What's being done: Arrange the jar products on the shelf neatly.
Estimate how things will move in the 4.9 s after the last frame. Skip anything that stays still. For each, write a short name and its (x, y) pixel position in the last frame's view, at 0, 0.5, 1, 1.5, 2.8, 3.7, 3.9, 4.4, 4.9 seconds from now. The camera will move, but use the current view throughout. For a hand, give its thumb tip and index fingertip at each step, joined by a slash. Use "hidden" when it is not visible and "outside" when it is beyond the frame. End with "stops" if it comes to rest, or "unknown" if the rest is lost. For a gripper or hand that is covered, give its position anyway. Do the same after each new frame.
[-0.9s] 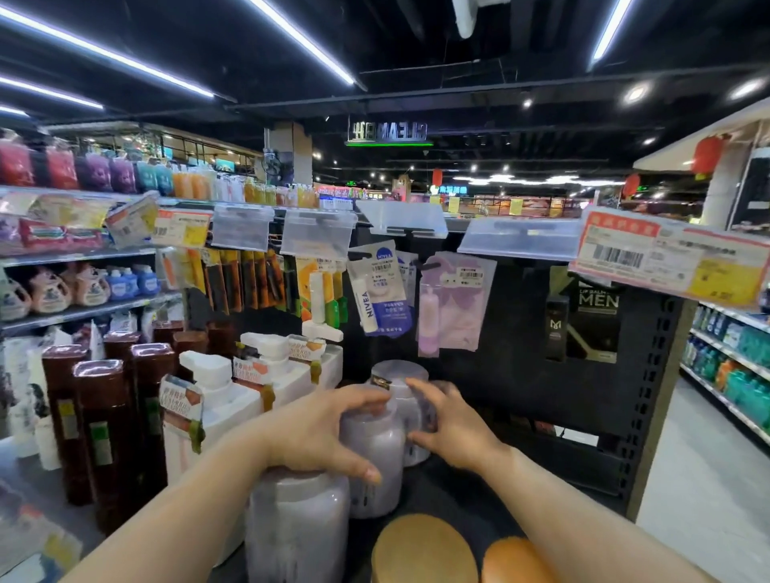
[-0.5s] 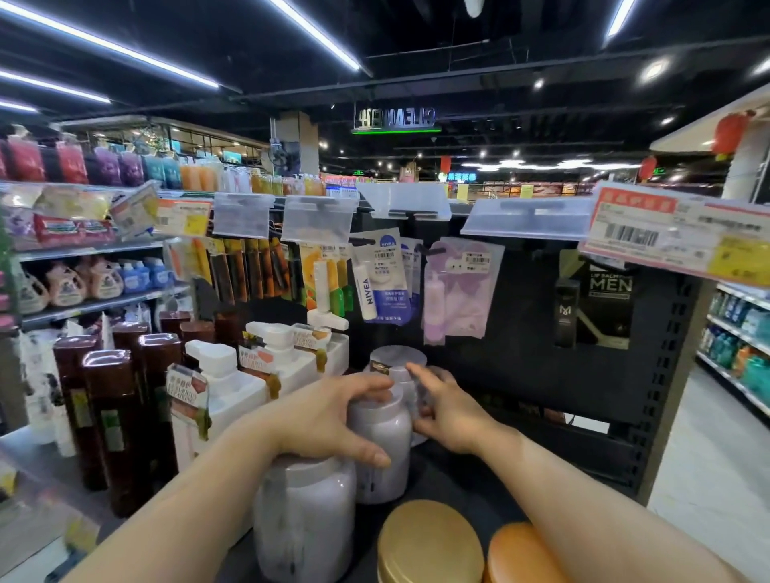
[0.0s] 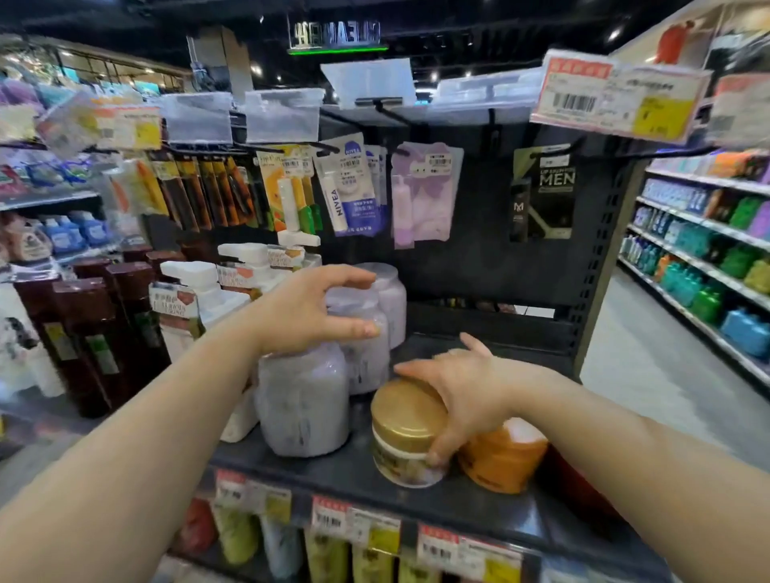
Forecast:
gold-lidded Pantene jar: (410, 433) (384, 435) (396, 435) (398, 439) (395, 460) (395, 460) (397, 450) (391, 456) (390, 421)
orange jar: (503, 452) (496, 444) (497, 461) (492, 459) (487, 459) (484, 455) (482, 455) (489, 457) (489, 449)
red jar: (577, 487) (577, 487) (577, 487) (577, 487) (588, 487) (596, 487) (585, 481) stops
left hand: (381, 331)/(381, 276) (382, 445)/(439, 367) (427, 452)/(430, 373) (403, 452)/(429, 372) (493, 484)/(518, 391) (459, 455)/(468, 350) (425, 466)/(438, 372) (429, 470)/(431, 365) (164, 320)/(165, 264)
right hand: (426, 458)/(395, 366) (492, 469)/(466, 372) (472, 465)/(454, 383) (458, 456)/(463, 381) (549, 487)/(588, 419) (513, 465)/(538, 380) (475, 472)/(486, 383) (464, 469)/(470, 374) (221, 333)/(249, 283)

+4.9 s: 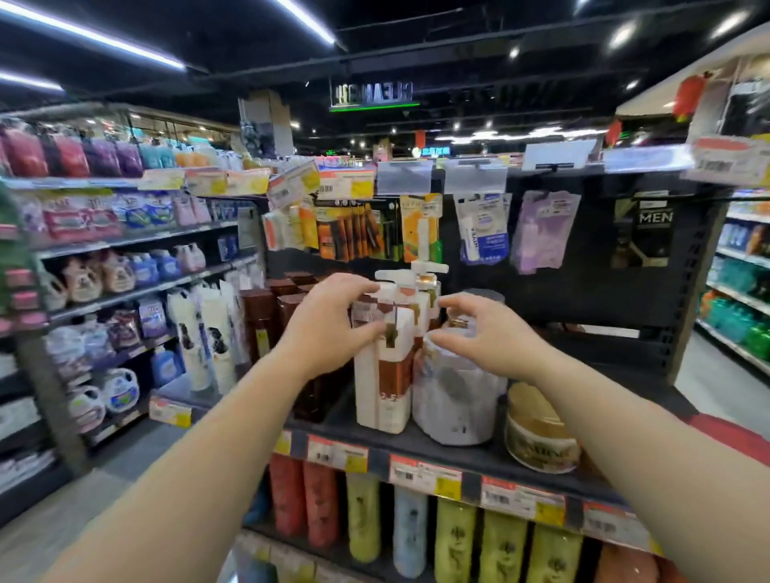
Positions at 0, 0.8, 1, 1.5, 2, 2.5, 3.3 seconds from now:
dark brown bottle: (307, 379) (307, 379) (307, 379) (307, 379) (307, 379) (306, 356) (304, 355)
dark brown bottle: (261, 331) (261, 331) (261, 331) (261, 331) (261, 331) (266, 349) (262, 349)
left hand: (383, 322)/(378, 282) (359, 313)/(373, 277) (359, 311)/(373, 279) (358, 312)/(369, 276) (256, 293)/(266, 265) (257, 310)/(271, 283) (248, 310)/(263, 284)
right hand: (428, 332)/(432, 297) (377, 341)/(391, 312) (378, 343)/(392, 312) (382, 341)/(395, 308) (282, 275)/(302, 232) (273, 319)/(295, 284) (274, 322)/(298, 282)

